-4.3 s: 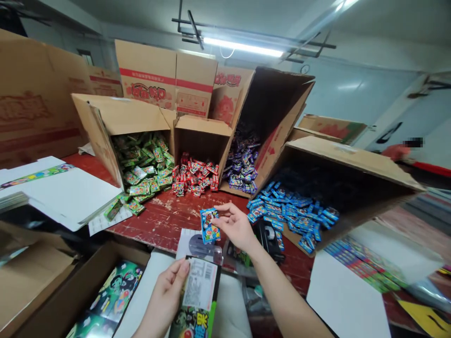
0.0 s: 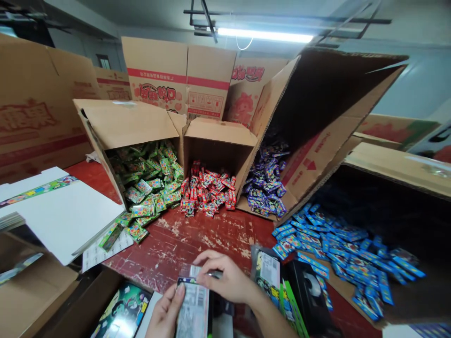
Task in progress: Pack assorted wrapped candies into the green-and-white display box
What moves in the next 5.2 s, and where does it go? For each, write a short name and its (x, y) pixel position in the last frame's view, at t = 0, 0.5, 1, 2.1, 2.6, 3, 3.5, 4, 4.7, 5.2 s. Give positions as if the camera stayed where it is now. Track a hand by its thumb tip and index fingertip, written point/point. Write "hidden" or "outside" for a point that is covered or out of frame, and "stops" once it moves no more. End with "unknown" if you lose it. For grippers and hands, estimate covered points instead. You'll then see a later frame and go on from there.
green-and-black candy package with white label: (193, 313) (184, 301) (169, 294) outside outside outside (158, 334) (161, 316) outside outside
red candy packet: hidden hidden (230, 200) (182, 269) (178, 276) (174, 284) hidden hidden hidden hidden
green candy packet: hidden hidden hidden hidden hidden hidden hidden (164, 219) (198, 268) (195, 292)
right hand: (196, 284)/(193, 282) (197, 279)/(196, 268) (226, 203)/(229, 200) (178, 277)/(179, 260) (180, 270)/(180, 262) (180, 285)/(181, 279) (159, 236)/(157, 226) (170, 227)/(173, 213) (195, 248)/(195, 245) (180, 276)/(185, 274)

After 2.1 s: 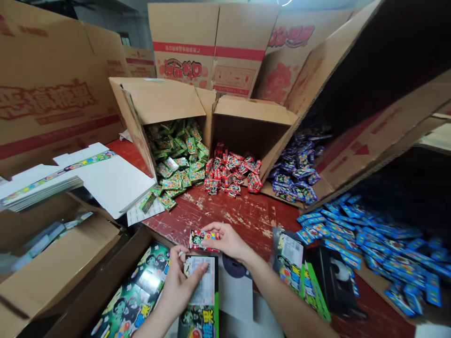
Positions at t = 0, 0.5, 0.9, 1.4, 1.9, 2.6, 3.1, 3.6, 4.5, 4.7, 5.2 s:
green-and-black candy package with white label: (198, 300) (198, 299) (200, 296) (185, 282) (187, 271) (209, 300) (212, 303) (202, 309) (204, 318) (203, 318) (200, 321)
red candy packet: (204, 238) (201, 243) (197, 249) hidden hidden hidden hidden hidden hidden hidden hidden
green candy packet: hidden hidden hidden hidden (187, 196) (221, 239) (219, 257) (209, 258) (210, 267) (208, 265) hidden
left hand: (202, 262)/(187, 253) (201, 261)/(186, 253) (205, 262)/(188, 254) (187, 263)/(168, 259) (190, 257)/(172, 251) (214, 270)/(196, 256) (214, 274)/(196, 260) (208, 269)/(193, 250) (207, 277)/(189, 256) (206, 278)/(190, 257) (199, 271)/(198, 263)
right hand: (201, 243)/(201, 231) (203, 238)/(202, 233) (203, 251)/(203, 246) (183, 209)/(181, 201) (192, 203)/(195, 192) (218, 221)/(218, 220) (205, 242)/(209, 241) (214, 267)/(208, 253) (217, 286)/(228, 266) (217, 283)/(228, 268) (217, 276)/(217, 261)

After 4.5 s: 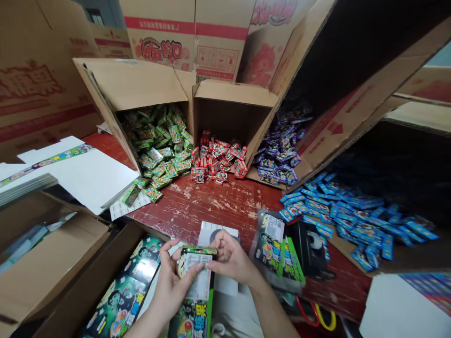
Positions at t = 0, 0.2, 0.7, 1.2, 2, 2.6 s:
green-and-black candy package with white label: (195, 297) (193, 297) (191, 300) (187, 301) (193, 273) (198, 265)
left hand: (197, 261)/(179, 243) (196, 262)/(180, 244) (190, 256)/(189, 249) (187, 253)/(187, 250) (206, 231)/(202, 230) (207, 234)/(204, 234)
right hand: (207, 267)/(217, 249) (207, 265)/(217, 250) (206, 258)/(207, 245) (194, 255)/(195, 253) (223, 227)/(223, 224) (218, 229)/(216, 212)

